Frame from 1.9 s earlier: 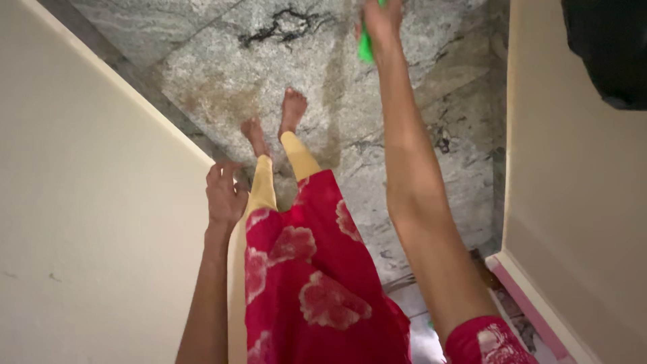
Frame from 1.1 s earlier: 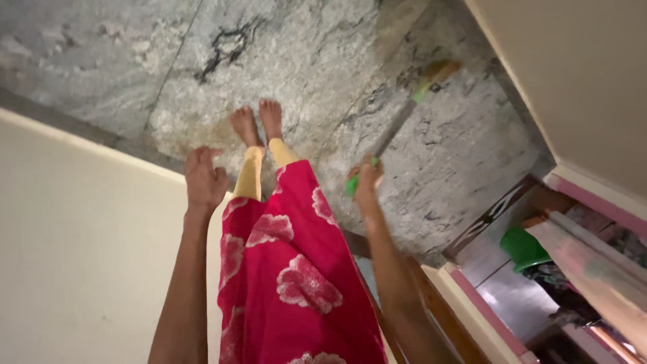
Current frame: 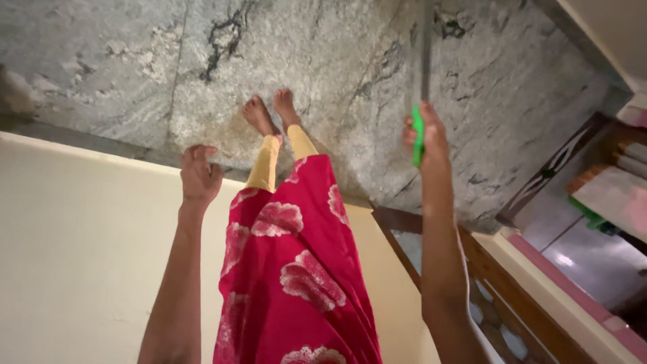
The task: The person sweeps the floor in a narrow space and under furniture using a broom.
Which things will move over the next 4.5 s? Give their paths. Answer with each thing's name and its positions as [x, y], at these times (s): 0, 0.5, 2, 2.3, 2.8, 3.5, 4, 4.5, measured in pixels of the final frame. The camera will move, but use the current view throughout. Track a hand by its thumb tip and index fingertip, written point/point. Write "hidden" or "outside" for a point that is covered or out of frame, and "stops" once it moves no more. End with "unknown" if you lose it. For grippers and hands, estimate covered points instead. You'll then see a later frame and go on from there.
broom with green grip and metal shaft: [426, 35] [404, 71] [489, 171] [457, 146] [384, 135] [479, 203] [362, 192] [471, 214]
left hand: [213, 165]/[213, 150] [226, 179]/[226, 164] [334, 200]/[339, 182] [348, 197]/[353, 179] [373, 201]/[380, 185] [350, 208]/[355, 195] [382, 207]/[393, 193] [366, 215]/[375, 200]
right hand: [422, 103]/[417, 105] [377, 173]/[384, 163] [486, 167]/[484, 170] [429, 213]/[439, 205] [383, 208]/[380, 209] [457, 228]/[460, 226] [366, 228]/[363, 222] [448, 252]/[450, 249]

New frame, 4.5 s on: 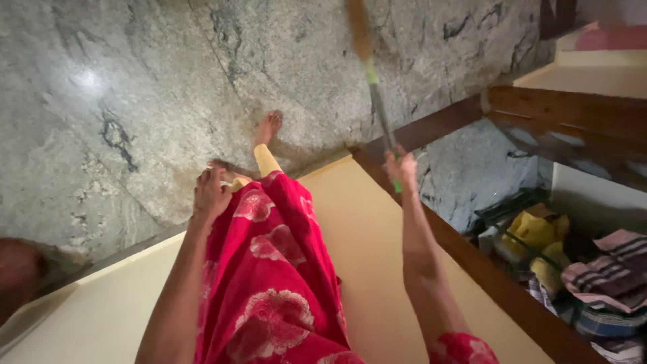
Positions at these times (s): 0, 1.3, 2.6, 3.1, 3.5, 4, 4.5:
broom with green grip and metal shaft: [375, 93] [417, 119] [371, 159] [423, 64] [442, 118] [445, 60] [433, 127]
left hand: [224, 187]/[222, 169] [214, 195]/[209, 181] [235, 123]/[235, 108] [275, 52]/[285, 38] [277, 29]/[285, 17] [273, 32]/[284, 19] [301, 34]/[313, 23]
right hand: [383, 150]/[390, 144] [409, 169]/[415, 166] [360, 186]/[350, 194] [395, 96]/[393, 105] [401, 133]/[400, 140] [407, 83]/[412, 90] [396, 129]/[393, 136]

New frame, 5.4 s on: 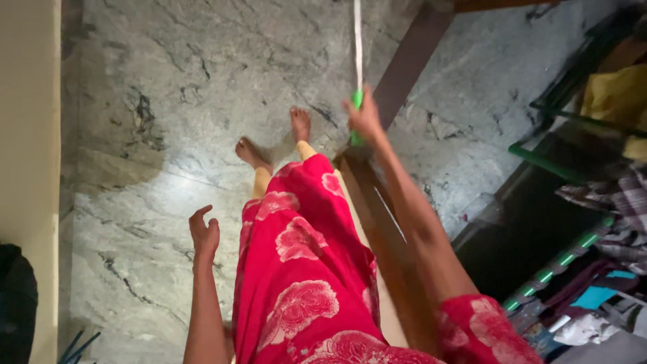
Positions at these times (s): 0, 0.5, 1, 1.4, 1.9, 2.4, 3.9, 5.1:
broom with green grip and metal shaft: [358, 25] [267, 173] [380, 38] [282, 71] [259, 166] [318, 4] [137, 156] [146, 96]
left hand: [212, 222]/[210, 208] [228, 219]/[224, 205] [229, 222]/[222, 209] [234, 226]/[226, 213] [238, 232]/[230, 219] [238, 236]/[230, 224] [173, 235]/[163, 226] [168, 239]/[157, 230]
right hand: [344, 103]/[359, 88] [324, 189]/[325, 181] [406, 101]/[415, 96] [357, 147]/[356, 123] [307, 170]/[308, 163] [343, 75]/[352, 59] [231, 177]/[239, 170] [236, 159]/[232, 141]

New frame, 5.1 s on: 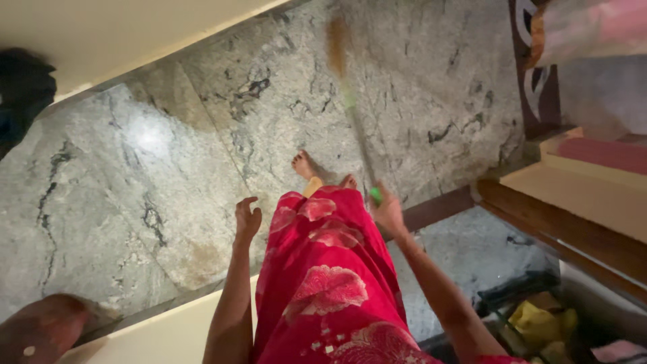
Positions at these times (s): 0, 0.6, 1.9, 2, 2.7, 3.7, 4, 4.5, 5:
broom with green grip and metal shaft: [354, 114] [243, 122] [212, 125] [222, 102] [380, 87] [360, 75] [406, 74] [256, 175] [347, 77]
left hand: [257, 205]/[257, 192] [235, 222]/[233, 209] [229, 200]/[229, 187] [224, 205]/[224, 192] [246, 200]/[246, 188] [243, 206]/[246, 192] [248, 201]/[251, 188] [244, 207]/[248, 193] [245, 212]/[248, 199]
right hand: [371, 196]/[376, 183] [289, 163]/[288, 161] [279, 177]/[275, 159] [284, 162]/[282, 145] [379, 167]/[386, 160] [363, 128]/[367, 129] [386, 139]/[392, 137] [306, 205]/[301, 194] [359, 141]/[362, 138]

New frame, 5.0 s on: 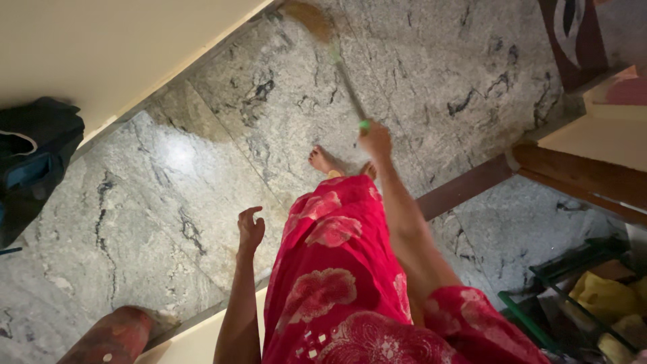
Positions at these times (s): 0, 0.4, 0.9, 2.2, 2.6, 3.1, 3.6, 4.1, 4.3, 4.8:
broom with green grip and metal shaft: [340, 65] [397, 65] [283, 183] [336, 185] [433, 142] [456, 138] [451, 189] [508, 158] [460, 210] [523, 179]
left hand: [260, 217]/[261, 203] [267, 208]/[268, 195] [270, 203]/[272, 190] [326, 225]/[328, 213] [324, 227]/[326, 215] [333, 225]/[335, 213] [332, 219]/[334, 206] [340, 223]/[343, 211] [346, 218]/[350, 207] [350, 201]/[354, 191]
right hand: [363, 128]/[366, 124] [378, 148]/[389, 142] [328, 196]/[327, 192] [386, 217]/[385, 211] [452, 196]/[458, 191] [452, 217]/[464, 202] [477, 231]/[480, 229] [500, 228]/[508, 216] [495, 271]/[497, 263] [511, 223]/[518, 218]

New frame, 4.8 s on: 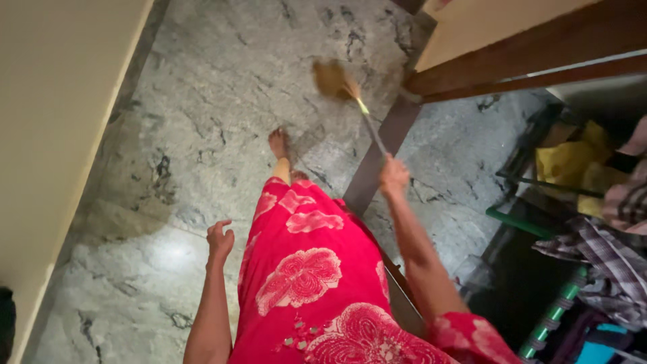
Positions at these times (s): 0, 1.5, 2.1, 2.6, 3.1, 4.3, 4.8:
broom with green grip and metal shaft: [368, 119] [361, 114] [361, 86] [397, 68] [432, 47] [419, 32] [386, 90]
left hand: [231, 227]/[231, 216] [233, 118]/[238, 108] [212, 130]/[217, 120] [246, 113]/[247, 100] [302, 132]/[298, 120] [327, 148]/[324, 139] [318, 155]/[315, 145]
right hand: [383, 162]/[387, 153] [341, 141]/[339, 149] [338, 116]/[347, 123] [370, 109]/[373, 112] [421, 95]/[427, 99] [446, 97]/[440, 87] [430, 112]/[431, 111]

